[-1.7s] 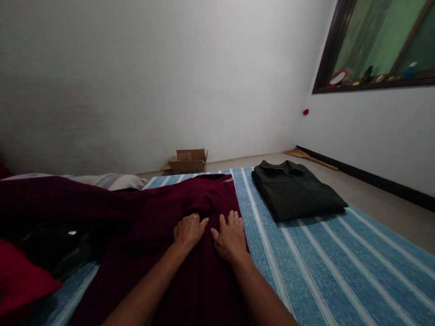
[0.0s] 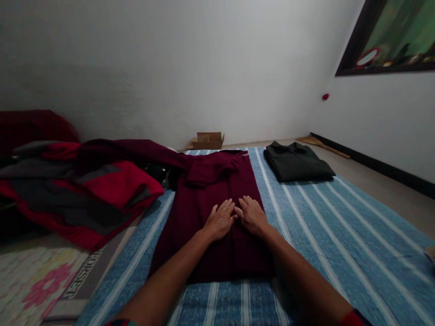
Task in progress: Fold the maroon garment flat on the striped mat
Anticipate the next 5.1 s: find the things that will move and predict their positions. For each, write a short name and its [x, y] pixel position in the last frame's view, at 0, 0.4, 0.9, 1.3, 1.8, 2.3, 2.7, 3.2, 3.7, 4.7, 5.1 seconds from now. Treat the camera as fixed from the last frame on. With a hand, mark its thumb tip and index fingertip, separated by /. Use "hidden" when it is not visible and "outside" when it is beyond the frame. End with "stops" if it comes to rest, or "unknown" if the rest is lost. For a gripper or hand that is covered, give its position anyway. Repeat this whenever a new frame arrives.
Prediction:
left hand: [235, 216]/[235, 204] [230, 223]/[231, 213] [214, 239]/[216, 224] [196, 259]/[197, 243] [188, 285]/[198, 263] [197, 280]/[212, 270] [195, 278]/[210, 269] [191, 275]/[206, 268] [190, 278]/[208, 269] [186, 279]/[202, 274] unknown
right hand: [236, 210]/[239, 200] [231, 242]/[235, 223] [230, 244]/[235, 224] [230, 244]/[235, 225] [232, 244]/[236, 225] [236, 282]/[229, 276] [234, 278]/[228, 266] [230, 274]/[227, 265] [230, 277]/[227, 268] [236, 283]/[228, 267] [240, 287]/[231, 273]

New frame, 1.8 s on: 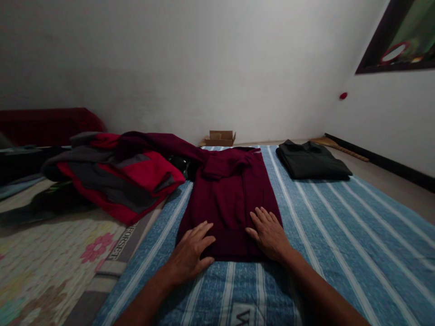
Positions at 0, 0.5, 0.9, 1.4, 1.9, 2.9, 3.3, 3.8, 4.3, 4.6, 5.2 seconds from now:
left hand: [208, 260]/[216, 243] [216, 256]/[229, 250] [214, 254]/[227, 249] [211, 251]/[223, 248] [210, 254]/[224, 249] [207, 253]/[222, 251] unknown
right hand: [247, 229]/[251, 214] [252, 261]/[245, 255] [248, 259]/[243, 248] [245, 256]/[241, 248] [245, 258]/[242, 250] [251, 262]/[243, 249] [255, 265]/[247, 254] [254, 265]/[248, 260] [257, 265]/[247, 254] [259, 265]/[250, 253] [261, 260]/[251, 247]

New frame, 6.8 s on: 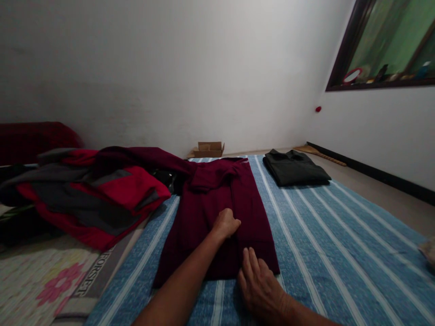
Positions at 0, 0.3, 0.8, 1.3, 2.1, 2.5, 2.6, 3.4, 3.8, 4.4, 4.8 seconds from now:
left hand: [239, 223]/[236, 225] [242, 223]/[237, 225] [245, 231]/[238, 227] [245, 230]/[238, 225] [240, 227]/[236, 223] [239, 225]/[237, 219] [238, 225]/[237, 220] [259, 224]/[249, 212] [260, 225]/[249, 212] [260, 225]/[249, 211] [253, 225]/[249, 212]
right hand: [244, 282]/[240, 267] [244, 282]/[240, 269] [244, 280]/[238, 267] [243, 283]/[238, 271] [242, 285]/[238, 271] [241, 284]/[238, 272] [240, 285]/[238, 271] [239, 285]/[237, 271] [239, 285]/[236, 270] [240, 276]/[239, 272] [259, 222]/[253, 221]

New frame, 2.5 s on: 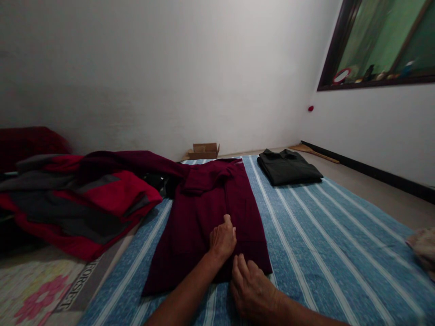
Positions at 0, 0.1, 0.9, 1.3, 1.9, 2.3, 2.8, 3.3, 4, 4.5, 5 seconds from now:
left hand: [232, 228]/[230, 222] [232, 227]/[231, 222] [252, 226]/[243, 214] [254, 226]/[243, 213] [254, 226]/[243, 213] [247, 227]/[243, 214] [240, 222]/[238, 210] [242, 187]/[244, 184] [241, 192]/[244, 185] [246, 192]/[249, 190] [246, 193]/[247, 187]
right hand: [234, 289]/[231, 275] [233, 289]/[231, 275] [232, 289]/[230, 275] [232, 289]/[230, 274] [234, 280]/[232, 276] [252, 224]/[245, 223] [245, 229]/[242, 225] [246, 235]/[241, 223] [252, 194]/[249, 197] [249, 185]/[247, 187] unknown

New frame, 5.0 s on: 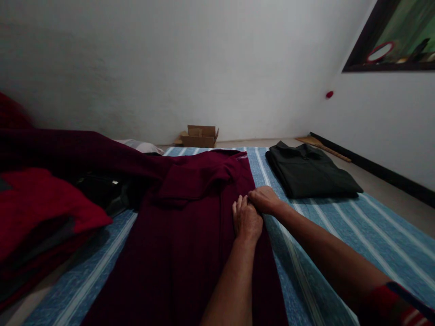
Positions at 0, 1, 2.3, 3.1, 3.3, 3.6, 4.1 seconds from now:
maroon sweater: [192, 226] [191, 216] [194, 201] [193, 198] stops
left hand: [253, 209]/[255, 199] [249, 206]/[250, 197] [253, 175]/[249, 172] [254, 164]/[244, 158] stops

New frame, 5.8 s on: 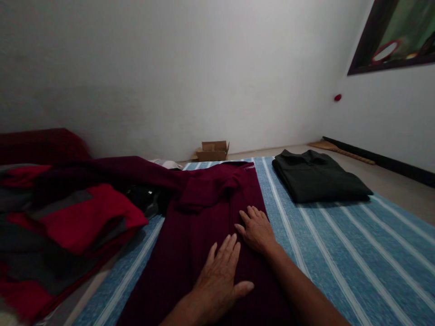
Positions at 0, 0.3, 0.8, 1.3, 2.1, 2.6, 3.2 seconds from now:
maroon sweater: [205, 230] [205, 230] [202, 234] [205, 235] [212, 243] [212, 242] [212, 248]
left hand: [251, 284]/[243, 246] [251, 285]/[242, 246] [250, 285]/[242, 244] [240, 280]/[244, 246] [247, 279]/[246, 246] [249, 281]/[248, 247] [246, 282]/[246, 248]
right hand: [236, 225]/[240, 212] [236, 226]/[240, 213] [237, 239]/[240, 223] [231, 274]/[234, 246] [235, 274]/[238, 250] stops

